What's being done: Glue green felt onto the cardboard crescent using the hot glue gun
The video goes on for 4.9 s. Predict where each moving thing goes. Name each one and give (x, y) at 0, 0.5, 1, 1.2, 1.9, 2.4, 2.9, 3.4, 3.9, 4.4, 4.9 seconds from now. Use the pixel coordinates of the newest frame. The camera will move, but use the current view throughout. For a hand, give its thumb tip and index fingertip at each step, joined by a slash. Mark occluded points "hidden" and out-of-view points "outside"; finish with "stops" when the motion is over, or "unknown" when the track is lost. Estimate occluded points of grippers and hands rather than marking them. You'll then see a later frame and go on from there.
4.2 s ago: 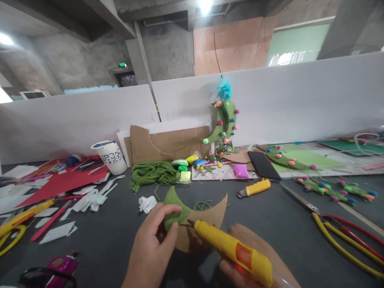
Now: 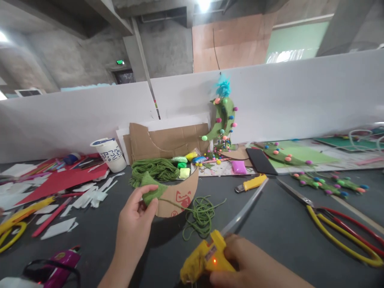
yarn-wrapped cardboard crescent: (172, 200) (186, 213) (199, 248) (199, 253) (204, 257) (204, 265) (199, 268) (202, 268) (202, 264) (201, 265) (196, 270)
yellow hot glue gun: (209, 258) (229, 271) stops
loose green yarn strand: (200, 216) (199, 233) (205, 210) (208, 209) (207, 212) (208, 215) (205, 216) (208, 215) (208, 212) (206, 212) (204, 213)
left hand: (156, 198)/(155, 190) (162, 211)/(164, 203) (178, 232)/(187, 223) (185, 244)/(201, 236) (186, 244)/(199, 233) (189, 252)/(204, 242) (188, 257)/(204, 247) (198, 253)/(203, 236) (200, 253)/(204, 238) (203, 252)/(203, 234) (205, 253)/(202, 233)
right hand: (218, 278)/(218, 278) (214, 254)/(209, 242) (238, 218)/(224, 208) (222, 252)/(211, 235) (220, 238)/(215, 243) (229, 254)/(220, 258) (218, 267)/(218, 266) (216, 261)/(218, 264) (218, 260)/(216, 262) (213, 256)/(213, 257) (209, 256)/(212, 259)

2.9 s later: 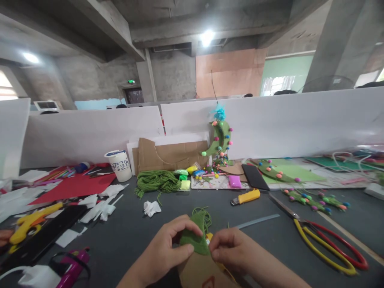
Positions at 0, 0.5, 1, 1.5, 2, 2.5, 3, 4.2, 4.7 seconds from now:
yarn-wrapped cardboard crescent: (197, 259) (199, 259) (199, 254) (198, 255) (194, 260) (198, 259) (202, 256) (210, 252) (206, 257)
loose green yarn strand: (203, 220) (205, 219) (205, 217) (204, 217) (202, 218) (206, 218) (206, 218) (210, 214) (210, 215)
left hand: (188, 251)/(201, 242) (196, 246)/(201, 234) (198, 245)/(202, 235) (200, 245)/(201, 232) (202, 246)/(200, 232) (200, 243)/(202, 227) (204, 240)/(206, 225) (210, 266)/(209, 216) (206, 257)/(215, 222)
right hand: (211, 259)/(212, 261) (210, 254)/(212, 258) (212, 254)/(211, 257) (208, 251)/(208, 254) (205, 252)/(208, 257) (207, 254)/(209, 258) (210, 246)/(209, 253) (212, 253)/(212, 261) (216, 247)/(218, 254)

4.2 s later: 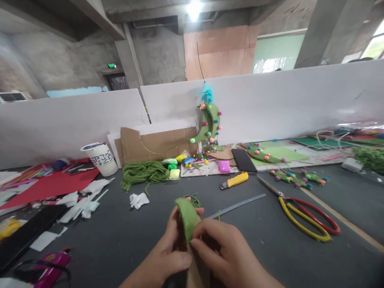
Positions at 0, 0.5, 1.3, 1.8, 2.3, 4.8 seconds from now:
yarn-wrapped cardboard crescent: (192, 244) (188, 249) (188, 247) (189, 247) (161, 207) (171, 231)
loose green yarn strand: (195, 203) (196, 204) (197, 201) (196, 202) (190, 209) (193, 204)
left hand: (191, 259)/(193, 205) (188, 249)/(199, 212) (187, 236)/(193, 221) (187, 230)/(192, 221) (155, 202)/(159, 195) (168, 212)/(173, 202)
right hand: (195, 243)/(196, 251) (201, 236)/(202, 244) (204, 229)/(205, 236) (204, 230)/(205, 237) (211, 216)/(214, 219) unknown

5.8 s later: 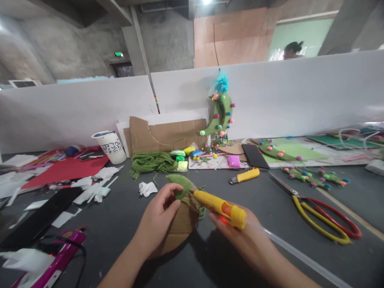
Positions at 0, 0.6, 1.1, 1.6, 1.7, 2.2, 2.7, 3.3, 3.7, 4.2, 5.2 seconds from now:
yarn-wrapped cardboard crescent: (181, 219) (167, 206) (188, 223) (195, 233) (198, 236) (197, 236) (199, 238) (199, 238) (196, 240) (194, 242) (190, 229)
yellow hot glue gun: (222, 210) (212, 238) (230, 240) stops
loose green yarn strand: (202, 208) (202, 208) (202, 199) (205, 196) (206, 195) (205, 195) (204, 194) (204, 194) (203, 196) stops
left hand: (178, 200)/(182, 191) (164, 190)/(166, 182) (181, 212)/(189, 203) (189, 222)/(199, 214) (189, 224)/(199, 216) (191, 225)/(200, 217) (189, 229)/(201, 221) (190, 224)/(200, 219) (196, 227)/(201, 222) (193, 228)/(199, 224) (195, 226)/(194, 229)
right hand: (212, 213)/(211, 217) (212, 236)/(231, 247) (210, 223)/(212, 218) (220, 224)/(218, 229) (223, 221)/(222, 227) (218, 217)/(220, 222) (219, 219)/(219, 224) (217, 222)/(220, 226) (212, 230)/(216, 232) (213, 231)/(210, 236) (212, 232)/(212, 240)

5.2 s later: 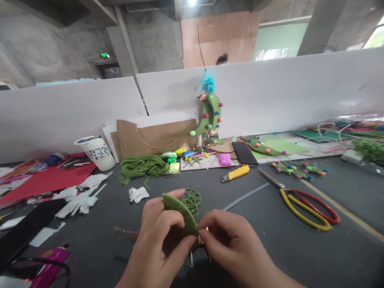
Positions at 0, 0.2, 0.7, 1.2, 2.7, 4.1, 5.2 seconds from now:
yarn-wrapped cardboard crescent: (179, 235) (185, 235) (185, 242) (183, 243) (157, 211) (167, 218) (168, 218)
yellow hot glue gun: (205, 240) (205, 240) (205, 240) (205, 240) (201, 214) (205, 216) (204, 218)
loose green yarn strand: (192, 202) (191, 202) (192, 202) (192, 202) (180, 199) stops
left hand: (184, 231)/(182, 235) (178, 224)/(181, 230) (182, 229)/(182, 224) (181, 230)/(186, 221) (154, 197)/(155, 189) (164, 206)/(169, 196) (165, 206)/(169, 196)
right hand: (202, 235)/(202, 244) (202, 239)/(202, 246) (199, 230)/(201, 236) (199, 225)/(200, 232) (207, 233)/(205, 228) (199, 223)/(206, 232) (196, 224)/(207, 236)

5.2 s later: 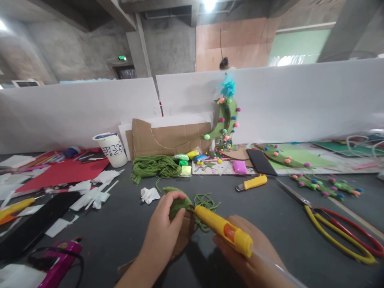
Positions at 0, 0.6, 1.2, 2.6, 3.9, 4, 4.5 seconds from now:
yarn-wrapped cardboard crescent: (184, 224) (184, 223) (172, 215) (204, 251) (189, 254) (191, 253) (204, 250)
yellow hot glue gun: (226, 229) (225, 229) (231, 216) (226, 233) stops
loose green yarn strand: (205, 205) (205, 205) (205, 205) (213, 206) (216, 206) stops
left hand: (180, 210)/(185, 200) (179, 209)/(184, 200) (170, 199)/(171, 191) (198, 239)/(208, 227) (181, 217)/(195, 214) (182, 217)/(195, 214) (193, 213)/(201, 209)
right hand: (216, 235)/(228, 250) (217, 234)/(228, 248) (226, 234)/(221, 240) (221, 239)/(215, 246) (213, 255)/(214, 263) (213, 258)/(217, 266) (221, 247)/(224, 255)

